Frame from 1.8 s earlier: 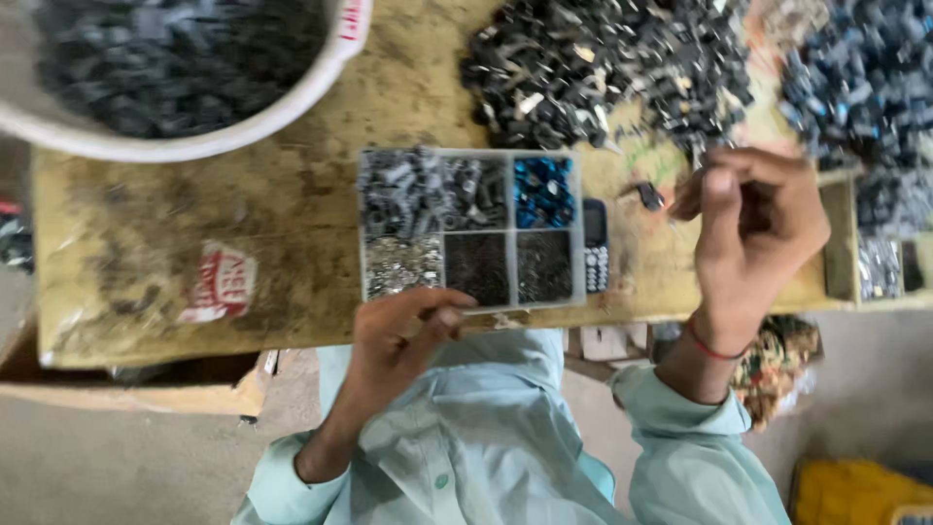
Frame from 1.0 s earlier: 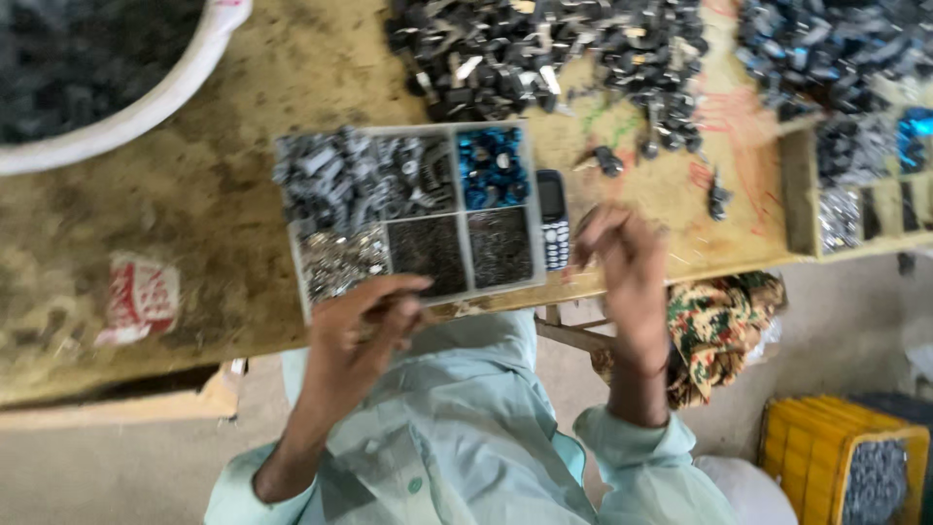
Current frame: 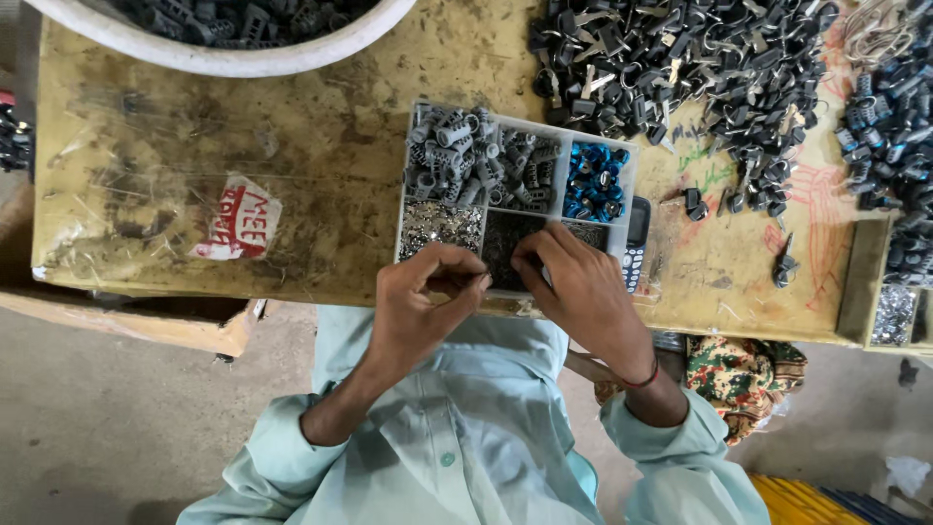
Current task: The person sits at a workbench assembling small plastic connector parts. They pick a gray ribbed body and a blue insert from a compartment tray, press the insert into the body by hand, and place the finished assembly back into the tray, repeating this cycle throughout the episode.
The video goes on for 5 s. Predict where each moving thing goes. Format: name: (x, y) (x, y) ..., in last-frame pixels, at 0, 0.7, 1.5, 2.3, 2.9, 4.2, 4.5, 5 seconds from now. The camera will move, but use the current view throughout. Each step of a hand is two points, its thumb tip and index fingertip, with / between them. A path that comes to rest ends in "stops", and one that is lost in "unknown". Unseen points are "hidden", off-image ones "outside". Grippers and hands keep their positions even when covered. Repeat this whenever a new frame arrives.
tiny silver metal plate: (487, 273) (481, 259) (508, 277) (501, 294) (512, 286) (476, 292) (478, 280) (499, 278)
left hand: (481, 280)/(481, 261) (470, 264)/(474, 251) (498, 278)/(501, 263) (494, 298)/(497, 288) (498, 284)/(507, 282) (467, 290)/(472, 289) (466, 280)/(471, 282) (490, 280)/(492, 279)
right hand: (524, 267)/(529, 255) (512, 262)/(517, 251) (517, 279)/(528, 267) (569, 265)/(577, 255) (517, 292)/(530, 282) (719, 230)/(722, 232) (736, 258)/(703, 260) (519, 197)/(528, 186)

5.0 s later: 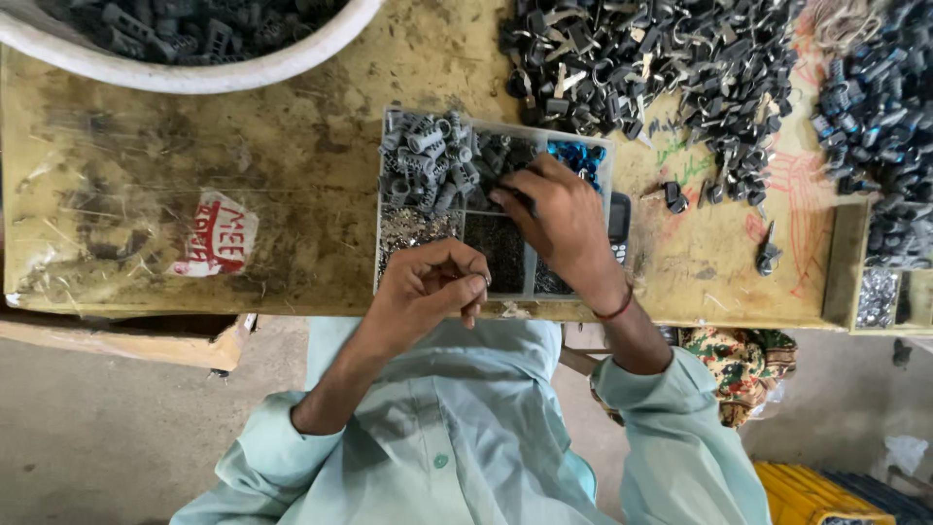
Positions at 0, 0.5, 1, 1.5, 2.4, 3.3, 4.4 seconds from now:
gray ribbed cylinder body: hidden (526, 285) (511, 296) (507, 295) (495, 279) (490, 276) (495, 305)
shiny blue cap: hidden hidden hidden hidden hidden (573, 180) (503, 305)
tiny silver metal plate: (485, 280) (507, 301) hidden hidden hidden hidden hidden
left hand: (477, 282)/(479, 281) (496, 294)/(500, 294) (499, 303)/(489, 309) (496, 297)/(488, 301) (493, 285)/(493, 275) (486, 282)/(485, 275) (471, 334)/(491, 312)
right hand: (503, 197)/(511, 187) (519, 296)/(521, 272) (519, 307)/(513, 283) (521, 315)/(508, 284) (559, 192)/(566, 182) (582, 170)/(581, 163) (521, 304)/(523, 284)

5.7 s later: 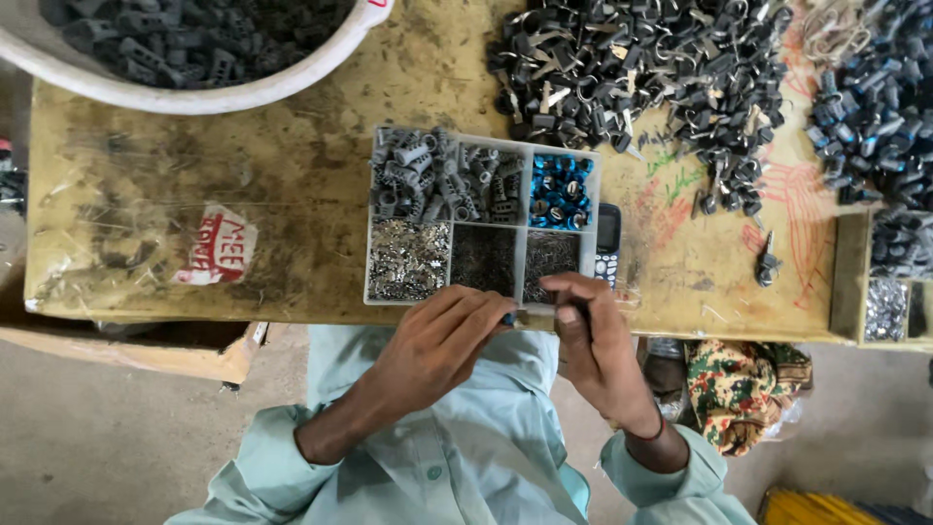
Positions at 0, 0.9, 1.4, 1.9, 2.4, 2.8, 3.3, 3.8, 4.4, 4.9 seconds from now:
black-headed keys on a ring: (574, 305) (633, 275) (666, 258) stops
shiny blue cap: (507, 318) (599, 270) (653, 241) stops
tiny silver metal plate: hidden hidden hidden hidden hidden (435, 273) (500, 283) (501, 277) (491, 279) (492, 279)
left hand: (487, 335)/(507, 303) (445, 281)/(451, 267) (415, 274)/(406, 267) (425, 283)/(417, 275) (418, 293)/(414, 281) (420, 282)/(425, 266) (491, 291)/(490, 277) (492, 286)/(493, 268) (482, 284)/(485, 266) (482, 282)/(484, 268)
right hand: (553, 307)/(542, 281) (643, 260)/(654, 234) (509, 208)/(518, 194) (518, 196)/(527, 192) (498, 281)/(504, 267) (498, 284)/(505, 273) (531, 268)/(520, 276) (513, 271)/(500, 284) (507, 273)/(501, 274) (506, 272)/(506, 272)

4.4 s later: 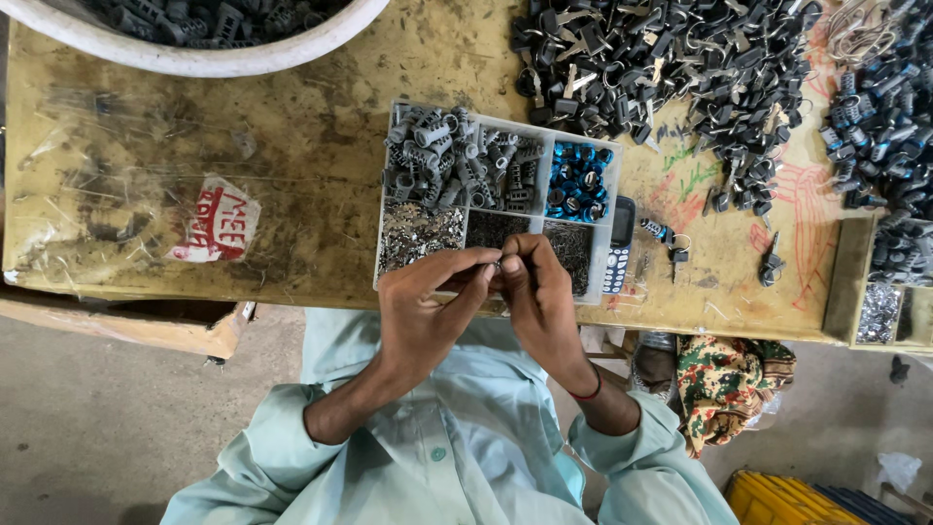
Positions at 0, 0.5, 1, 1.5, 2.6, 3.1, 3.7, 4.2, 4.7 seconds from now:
tiny silver metal plate: (496, 264) (496, 265) (489, 267) (498, 283) hidden (494, 302) (502, 300) (497, 283) (509, 285)
left hand: (487, 269)/(491, 251) (487, 267)/(490, 253) (478, 266)/(485, 255) (485, 282)/(498, 268) (480, 310)/(492, 284) (481, 304)/(484, 289) (491, 302)/(493, 294) (491, 286)/(495, 277) (502, 285)/(506, 280)
right hand: (511, 258)/(505, 259) (510, 258)/(510, 257) (497, 277)/(497, 260) (508, 285)/(494, 287) (507, 295)/(507, 273) (502, 300)/(509, 264) (511, 300)/(510, 262) (564, 262)/(570, 255) (530, 289)/(541, 278)

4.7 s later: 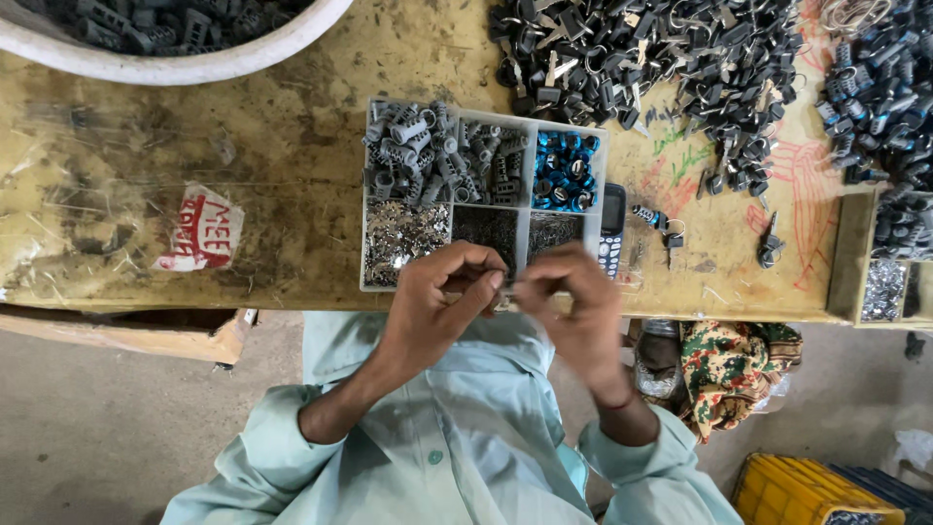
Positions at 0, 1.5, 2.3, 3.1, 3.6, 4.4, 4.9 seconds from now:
gray ribbed cylinder body: hidden hidden (526, 272) (499, 290) (485, 282) (509, 285) (503, 285)
left hand: (497, 279)/(501, 273) (479, 277)/(486, 278) (480, 290)/(493, 288) (486, 298)/(477, 297) (485, 296)/(483, 269) (485, 309)/(506, 293) (480, 318)/(492, 300)
right hand: (526, 282)/(536, 270) (506, 174)/(519, 160) (516, 285)/(527, 241) (516, 299)/(505, 277) (559, 217)/(556, 208) (539, 304)/(524, 276) (531, 287)/(533, 277)

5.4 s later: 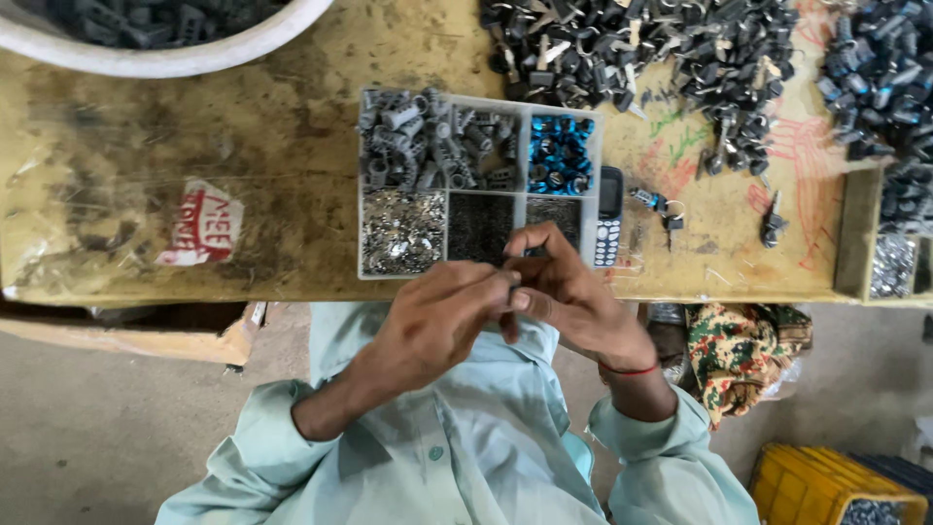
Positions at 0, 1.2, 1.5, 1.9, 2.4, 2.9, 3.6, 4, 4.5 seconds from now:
black-headed keys on a ring: (674, 220) (648, 240) (523, 271) (550, 262) (569, 266) hidden hidden hidden hidden
gray ribbed cylinder body: (643, 195) (499, 240) (463, 251) (520, 250) hidden hidden hidden hidden hidden
shiny blue cap: (657, 203) (516, 243) (482, 253) (524, 242) hidden hidden hidden hidden hidden
left hand: (496, 307)/(512, 282) (509, 292)/(514, 259) (490, 296)/(495, 264) (499, 297)/(504, 266) (502, 325)/(496, 330) (419, 242)/(414, 242) (470, 247)/(471, 238) (479, 246)/(482, 235) (482, 255)/(490, 241)
right hand: (520, 296)/(514, 256) (640, 244)/(655, 236) (512, 292)/(558, 283) (548, 274)/(587, 263) (567, 298)/(546, 238) (491, 243)/(497, 227) (502, 230)/(506, 219) (506, 235)/(501, 239) (508, 247)/(501, 251)

